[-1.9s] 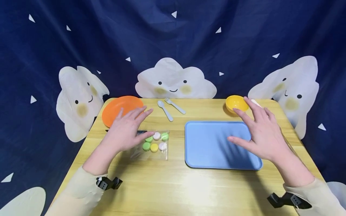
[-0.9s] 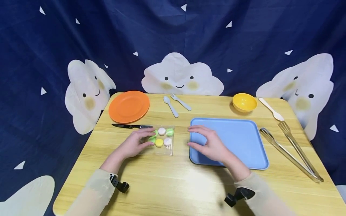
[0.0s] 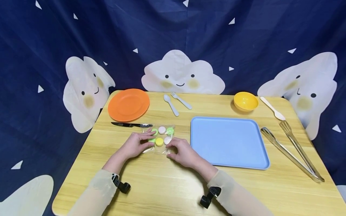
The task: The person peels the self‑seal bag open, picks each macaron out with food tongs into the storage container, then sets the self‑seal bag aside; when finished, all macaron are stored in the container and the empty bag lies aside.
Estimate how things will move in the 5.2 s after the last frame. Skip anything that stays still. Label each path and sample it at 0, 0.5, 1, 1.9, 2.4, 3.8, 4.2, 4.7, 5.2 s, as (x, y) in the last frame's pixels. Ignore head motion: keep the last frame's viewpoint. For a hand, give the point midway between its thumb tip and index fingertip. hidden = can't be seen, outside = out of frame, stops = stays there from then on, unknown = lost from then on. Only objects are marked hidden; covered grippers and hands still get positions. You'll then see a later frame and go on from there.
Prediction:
right hand: (165, 153) (165, 152) (167, 150) (165, 149) (171, 146) (170, 141) (173, 140) (172, 137) (172, 135)

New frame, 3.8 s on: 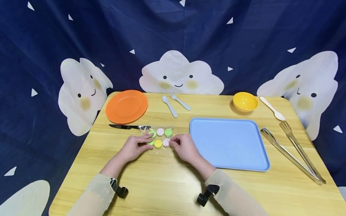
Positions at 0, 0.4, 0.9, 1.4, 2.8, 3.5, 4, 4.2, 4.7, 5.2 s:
right hand: (168, 143) (171, 142) (170, 139) (170, 137) (177, 132) (175, 144) stops

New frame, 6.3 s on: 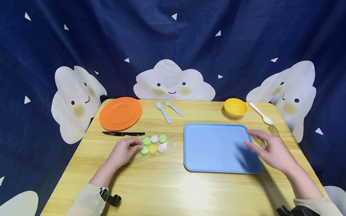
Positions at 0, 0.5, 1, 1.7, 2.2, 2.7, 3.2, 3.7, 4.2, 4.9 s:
metal food tongs: (281, 151) (281, 151) (283, 153) (283, 148) (260, 138) (228, 138) (208, 142) (188, 144) (181, 141) (180, 139)
right hand: (245, 139) (276, 146) (282, 154) (283, 153) (262, 145) (233, 144) (210, 146) (192, 147) (185, 144) (184, 141)

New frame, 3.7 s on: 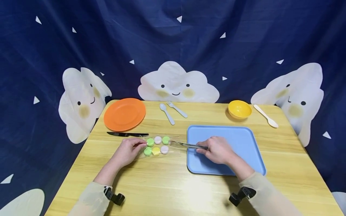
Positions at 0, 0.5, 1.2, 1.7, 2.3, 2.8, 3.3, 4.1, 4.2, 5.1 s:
metal food tongs: (192, 146) (184, 142) (184, 141) (187, 140) (212, 137) (223, 137) (221, 136) (197, 143) (194, 144) (182, 148)
green macaron: (166, 140) (166, 140) (166, 140) (169, 139) (193, 133) (204, 132) stops
right hand: (196, 148) (189, 145) (188, 143) (192, 142) (218, 140) (228, 140) (225, 140) (201, 147) (198, 147) (187, 151)

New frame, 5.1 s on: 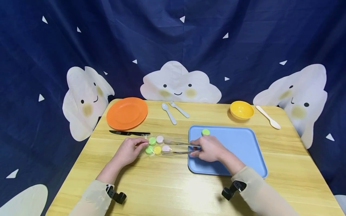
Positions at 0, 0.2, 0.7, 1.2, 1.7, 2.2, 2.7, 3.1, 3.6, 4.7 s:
metal food tongs: (183, 148) (183, 148) (193, 145) (218, 139) (236, 138) (239, 139) (225, 139) (207, 145) (192, 146) (178, 142)
pale pink macaron: (166, 149) (166, 149) (174, 144) (196, 136) (215, 132) (220, 132) stops
right hand: (189, 151) (189, 150) (198, 148) (222, 143) (241, 142) (245, 143) (230, 145) (212, 148) (197, 149) (186, 148)

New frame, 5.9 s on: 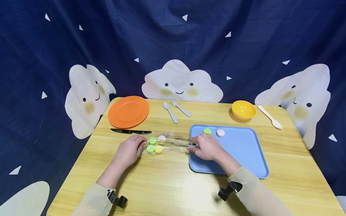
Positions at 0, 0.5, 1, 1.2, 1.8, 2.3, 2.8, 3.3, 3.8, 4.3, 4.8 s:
metal food tongs: (181, 142) (194, 142) (222, 142) (236, 140) (258, 142) (253, 141) (216, 141) (192, 144) (172, 144) (175, 147) (176, 148)
pale pink macaron: (162, 140) (173, 139) (198, 135) (211, 132) (235, 133) stops
right hand: (188, 147) (200, 147) (230, 151) (241, 148) (264, 147) (259, 147) (222, 150) (196, 147) (178, 148) (182, 152) (183, 153)

